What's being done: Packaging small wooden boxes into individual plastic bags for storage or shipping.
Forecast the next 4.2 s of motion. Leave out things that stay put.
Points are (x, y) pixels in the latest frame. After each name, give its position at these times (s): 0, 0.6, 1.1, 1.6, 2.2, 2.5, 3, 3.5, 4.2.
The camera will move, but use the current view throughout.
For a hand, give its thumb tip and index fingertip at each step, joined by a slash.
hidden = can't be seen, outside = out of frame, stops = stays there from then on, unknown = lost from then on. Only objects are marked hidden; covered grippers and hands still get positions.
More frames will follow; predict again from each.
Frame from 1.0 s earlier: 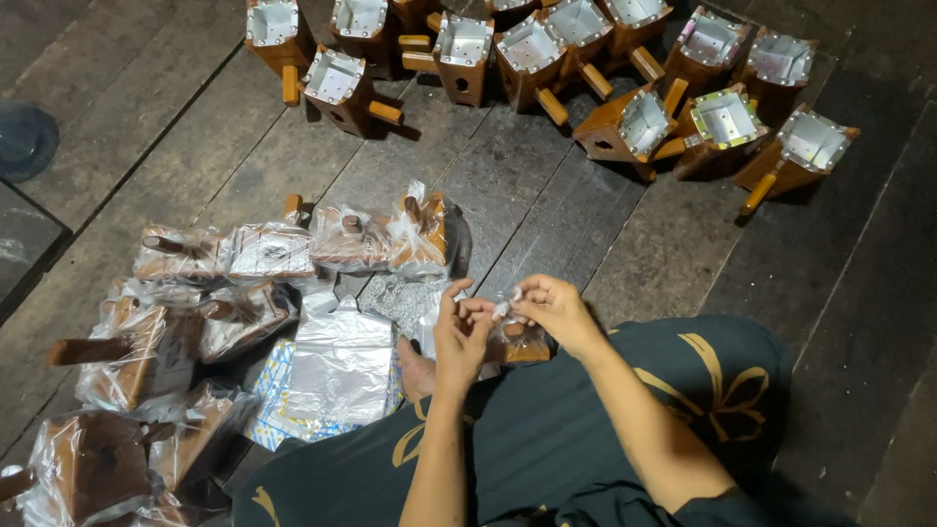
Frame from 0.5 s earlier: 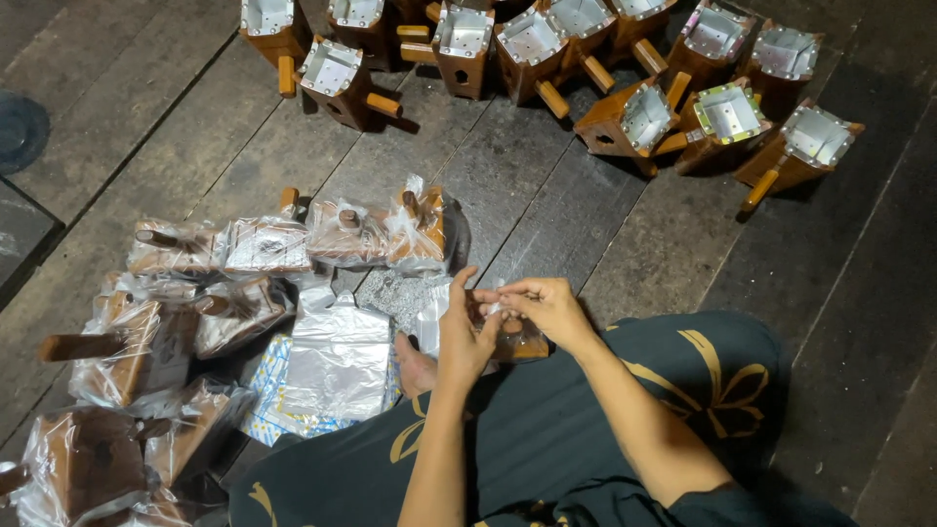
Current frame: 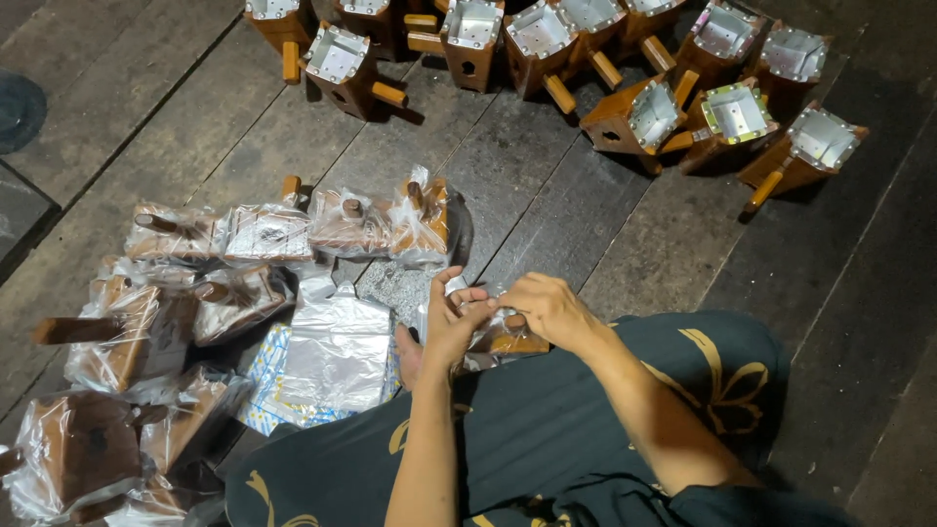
left hand: (491, 303)/(456, 270) (483, 306)/(463, 266) (486, 307)/(487, 287) (496, 312)/(490, 282) (506, 310)/(502, 288) (484, 299)/(492, 293) (503, 294)/(501, 283) (502, 296)/(503, 291) (485, 305)/(469, 263)
right hand: (510, 297)/(495, 307) (501, 293)/(498, 294) (507, 295)/(499, 286) (506, 298)/(498, 296) (522, 296)/(528, 281) (523, 313)/(523, 299) (517, 286)/(514, 276) (506, 292)/(499, 277) (506, 303)/(502, 302)

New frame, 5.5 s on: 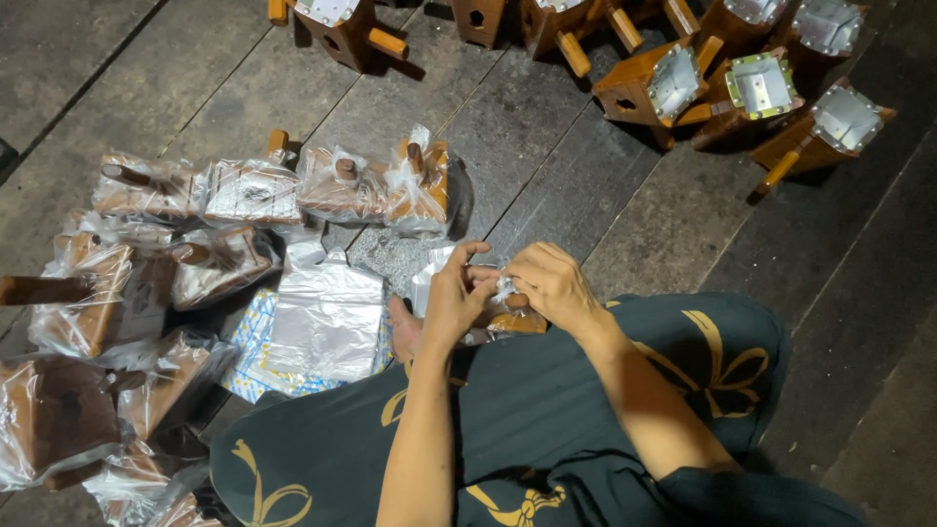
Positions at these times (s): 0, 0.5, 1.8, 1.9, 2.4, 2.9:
wooden box in clear plastic bag: (514, 310) (513, 311) (503, 310) (480, 334) outside outside
left hand: (499, 288)/(492, 250) (495, 285)/(488, 260) (517, 305)/(519, 295) (491, 334)/(494, 322) outside outside
right hand: (510, 269)/(503, 274) (513, 270)/(505, 276) (795, 359)/(782, 329) (748, 381)/(745, 378) (744, 384)/(742, 393) (741, 519)/(730, 380)

